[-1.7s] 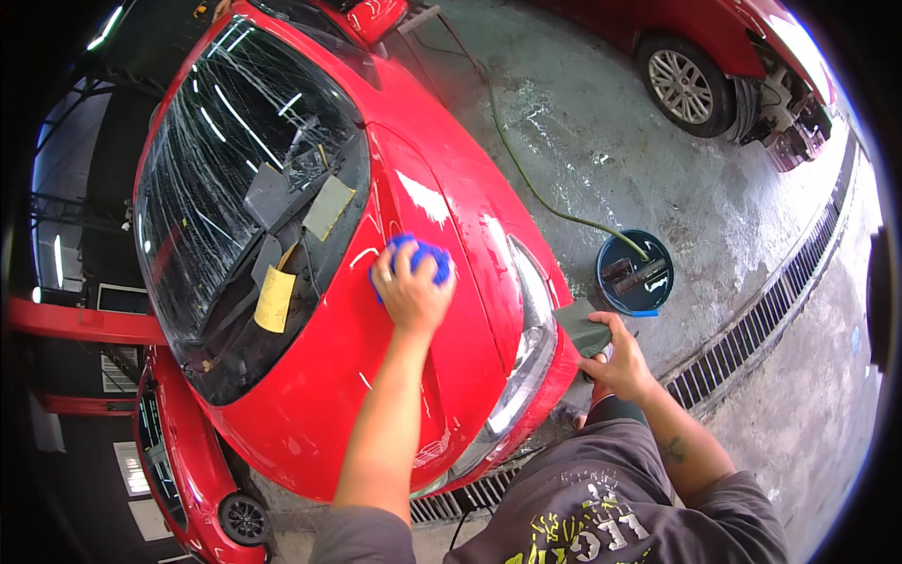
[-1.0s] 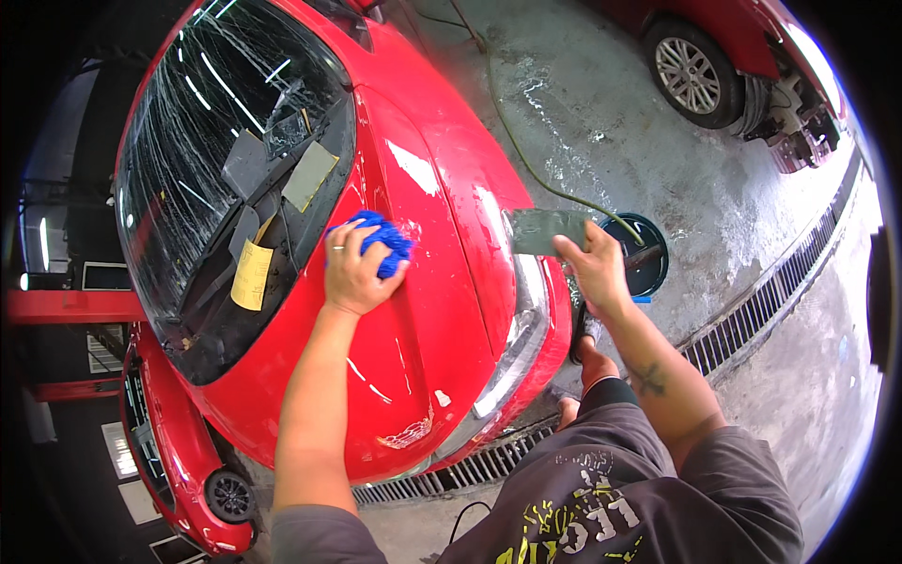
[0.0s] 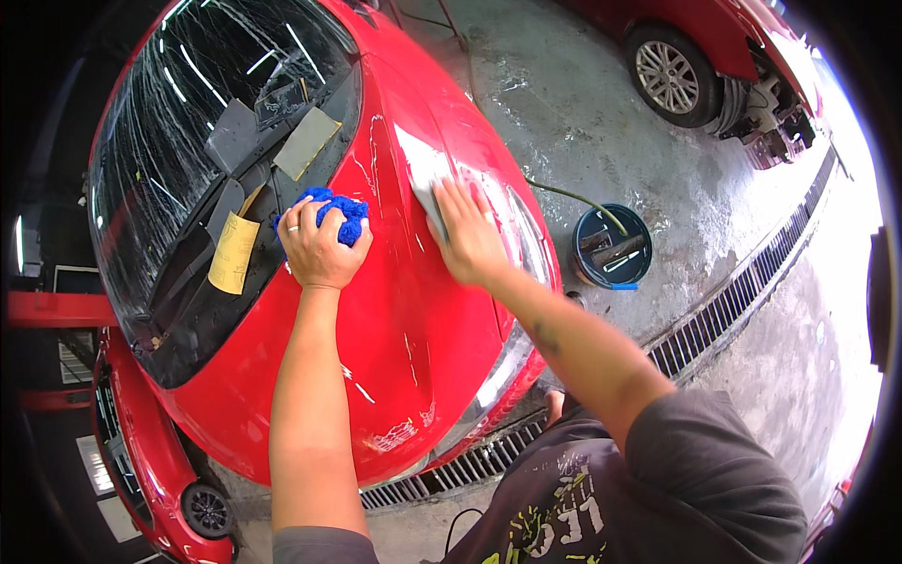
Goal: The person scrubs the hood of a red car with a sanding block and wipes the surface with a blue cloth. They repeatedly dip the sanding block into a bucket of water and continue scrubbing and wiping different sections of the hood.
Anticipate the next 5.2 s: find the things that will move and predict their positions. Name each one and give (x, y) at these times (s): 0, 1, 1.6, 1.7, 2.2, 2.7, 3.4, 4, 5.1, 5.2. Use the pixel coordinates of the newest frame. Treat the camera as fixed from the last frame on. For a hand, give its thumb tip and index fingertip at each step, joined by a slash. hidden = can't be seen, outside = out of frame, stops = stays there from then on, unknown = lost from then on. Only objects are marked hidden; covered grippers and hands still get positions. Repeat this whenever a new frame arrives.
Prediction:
blue cloth: (324, 221) (318, 230) (320, 232) (319, 235) (318, 239) (317, 234) (321, 232) stops
gray-green sanding block: (438, 209) (434, 217) (416, 164) (421, 173) (400, 128) (365, 97) (363, 102) (373, 112) (384, 102) (373, 94)
left hand: (360, 219)/(338, 218) (353, 234)/(329, 207) (352, 244)/(329, 212) (352, 247)/(327, 216) (352, 251)/(327, 219) (355, 248)/(330, 217) stops
right hand: (443, 248)/(444, 197) (422, 221)/(432, 186) (409, 174)/(414, 142) (411, 180)/(416, 148) (401, 143)/(392, 110) (387, 125)/(371, 90) (379, 139)/(372, 94) (379, 146)/(376, 105) (400, 122)/(375, 86) (388, 121)/(378, 87)

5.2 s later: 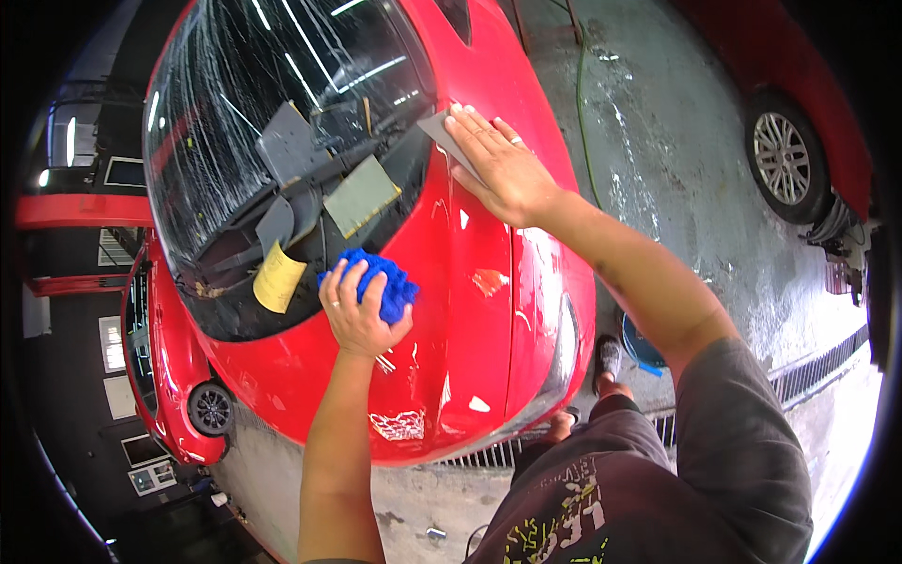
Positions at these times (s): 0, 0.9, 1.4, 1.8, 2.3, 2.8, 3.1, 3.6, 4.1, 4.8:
blue cloth: (371, 286) (383, 270) (383, 273) (385, 304) (512, 266) (622, 335) (615, 336) (662, 290) (452, 245) (420, 246)
gray-green sanding block: (451, 142) (496, 267) (491, 274) (502, 441) (663, 372) (665, 342) (665, 339) (711, 325) (594, 220) (460, 192)
left hand: (401, 303)/(381, 275) (418, 280)/(396, 260) (424, 282)/(404, 257) (431, 309)/(410, 290) (532, 278)/(537, 271) (631, 350)/(640, 340) (624, 349)/(630, 344) (663, 312)/(660, 287) (496, 280)/(473, 241) (449, 279)/(435, 244)
right hand: (461, 185)/(459, 134) (469, 309)/(499, 272) (467, 311)/(499, 277) (498, 451)/(499, 427) (666, 376)/(670, 367) (655, 354)/(655, 345) (653, 348)/(653, 351) (709, 331)/(712, 326) (591, 226)/(577, 207) (476, 203)/(441, 164)

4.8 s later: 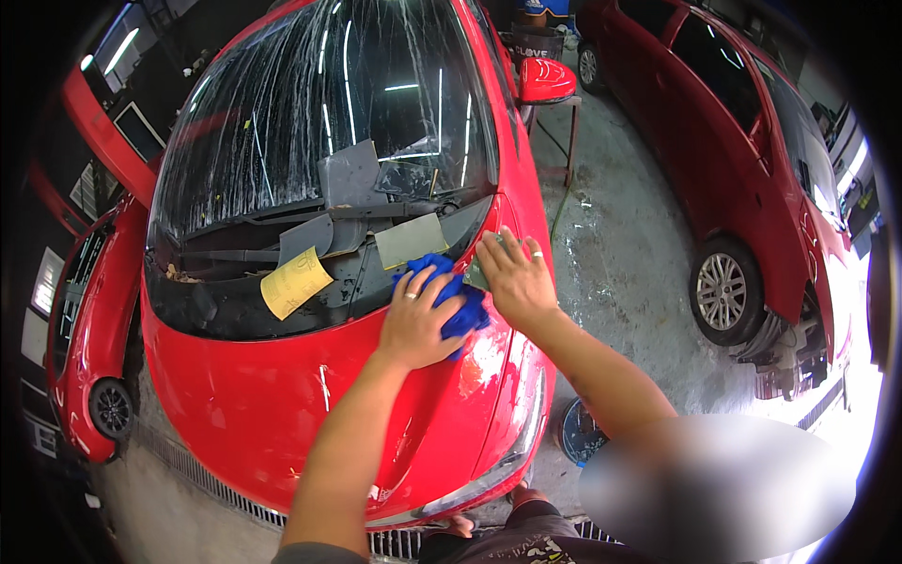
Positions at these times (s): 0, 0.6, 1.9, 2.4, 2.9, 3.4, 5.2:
blue cloth: (444, 299) (399, 308) (394, 310) (392, 309) (392, 312) (394, 311) (293, 379)
gray-green sanding block: (489, 266) (509, 236) (468, 311) (506, 255) (490, 289) (510, 219) (557, 293)
left hand: (458, 334)/(459, 300) (416, 347)/(417, 309) (409, 343)/(409, 310) (409, 347)/(410, 310) (408, 346)/(409, 310) (408, 345)/(410, 310) (311, 372)/(293, 363)
right hand: (498, 278)/(482, 240) (513, 259)/(506, 221) (461, 327)/(454, 282) (487, 283)/(491, 242) (480, 281)/(489, 242) (494, 243)/(506, 205) (566, 308)/(574, 304)

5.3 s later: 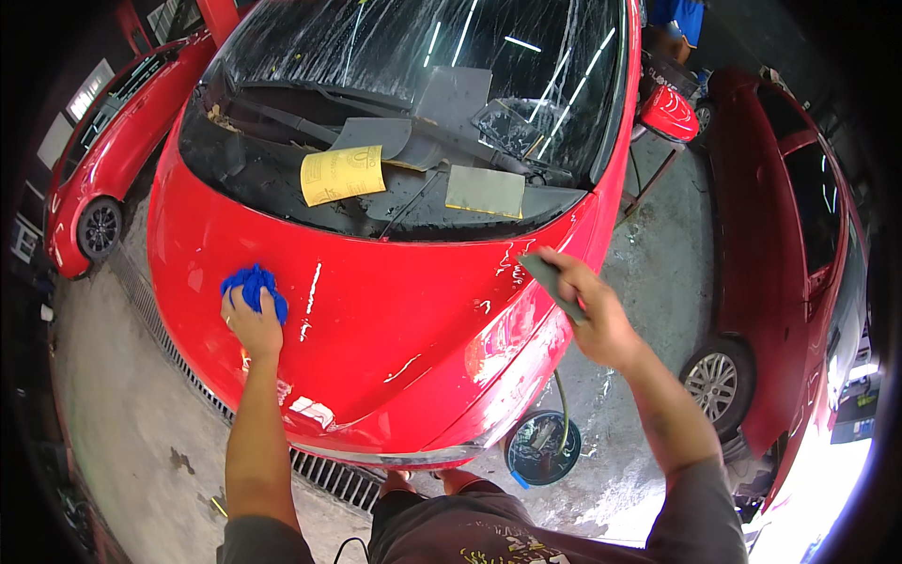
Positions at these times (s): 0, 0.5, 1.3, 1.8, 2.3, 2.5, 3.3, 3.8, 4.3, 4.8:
blue cloth: (255, 295) (299, 381) (304, 376) (305, 373) (401, 315) (529, 253) (247, 208) (245, 207) (236, 210) (237, 206)
gray-green sanding block: (552, 285) (534, 277) (404, 271) (409, 268) (635, 334) (597, 410) (510, 287) (544, 269) (469, 292) (339, 270)
left hand: (267, 290)/(248, 281) (312, 379)/(288, 371) (318, 376)/(294, 368) (320, 374)/(295, 366) (440, 336)/(427, 317) (555, 296)/(558, 273) (259, 218)/(253, 206) (250, 219)/(245, 204) (242, 219)/(237, 203) (245, 215)/(240, 199)
right hand: (563, 304)/(554, 289) (555, 301)/(514, 283) (423, 307)/(394, 280) (436, 303)/(401, 276) (635, 338)/(625, 332) (599, 404)/(601, 395) (496, 287)/(525, 264) (522, 283)/(552, 253) (471, 297)/(497, 259) (343, 282)/(363, 245)

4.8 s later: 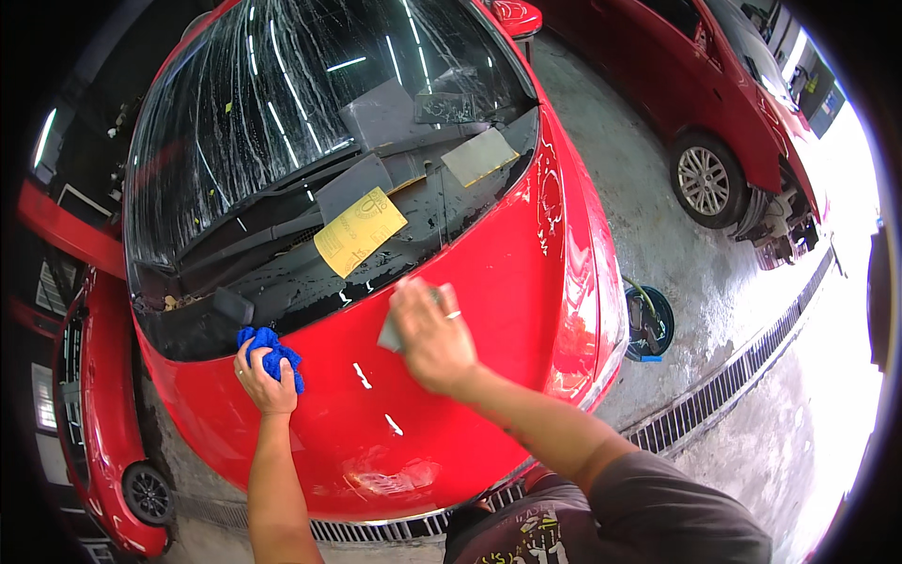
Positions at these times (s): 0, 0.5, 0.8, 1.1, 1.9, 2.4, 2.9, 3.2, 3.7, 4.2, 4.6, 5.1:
gray-green sanding block: (413, 319) (388, 334) (471, 266) (347, 348) (347, 353) (348, 374) (345, 387) (471, 286) (448, 281) (408, 316) (404, 317) (540, 187)
left hand: (283, 359)/(266, 351) (292, 349)/(276, 341) (292, 348)/(277, 342) (296, 346)/(280, 339) (298, 345)/(283, 338) (296, 345)/(282, 338) (294, 344)/(281, 337) (294, 346)/(281, 341) (286, 352)/(272, 345) (287, 352)/(273, 346) (291, 348)/(278, 340) (289, 355)/(274, 347)
right hand: (423, 326)/(414, 283) (392, 339)/(390, 297) (453, 279)/(473, 237) (357, 354)/(354, 313) (358, 358)/(357, 316) (366, 374)/(366, 335) (356, 388)/(356, 349) (450, 293)/(469, 256) (448, 291)/(460, 250) (417, 320)/(427, 275) (414, 316)/(429, 273) (520, 195)/(541, 167)

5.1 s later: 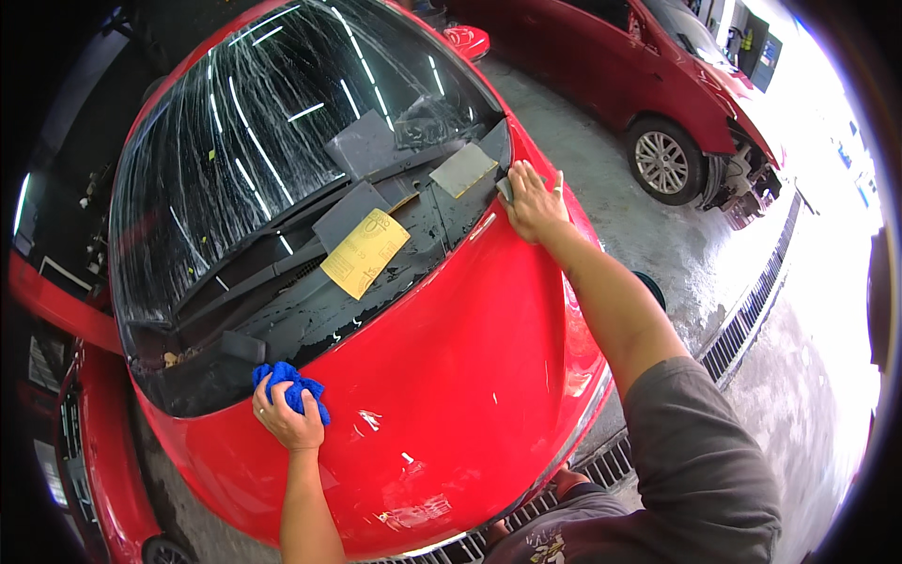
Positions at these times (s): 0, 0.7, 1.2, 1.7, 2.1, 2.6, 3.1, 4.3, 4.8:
blue cloth: (290, 391) (286, 392) (314, 384) (403, 330) (233, 421) (214, 420) stops
gray-green sanding block: (516, 190) (434, 309) (570, 253) (484, 284) (454, 304) (266, 422) (363, 362) (301, 399) (391, 335)
left hand: (303, 389)/(287, 384) (302, 393)/(284, 387) (373, 403)/(335, 376) (444, 340)/(435, 331) (246, 417)/(236, 418) (229, 418)/(220, 420) (232, 420)/(223, 423) (227, 420)/(218, 423) (223, 423)/(213, 425)
right hand: (500, 200)/(513, 172) (424, 320)/(428, 275) (547, 256)/(544, 254) (479, 292)/(478, 262) (455, 323)/(432, 286) (281, 430)/(262, 399) (363, 373)/(353, 344) (312, 406)/(304, 372) (392, 350)/(388, 315)

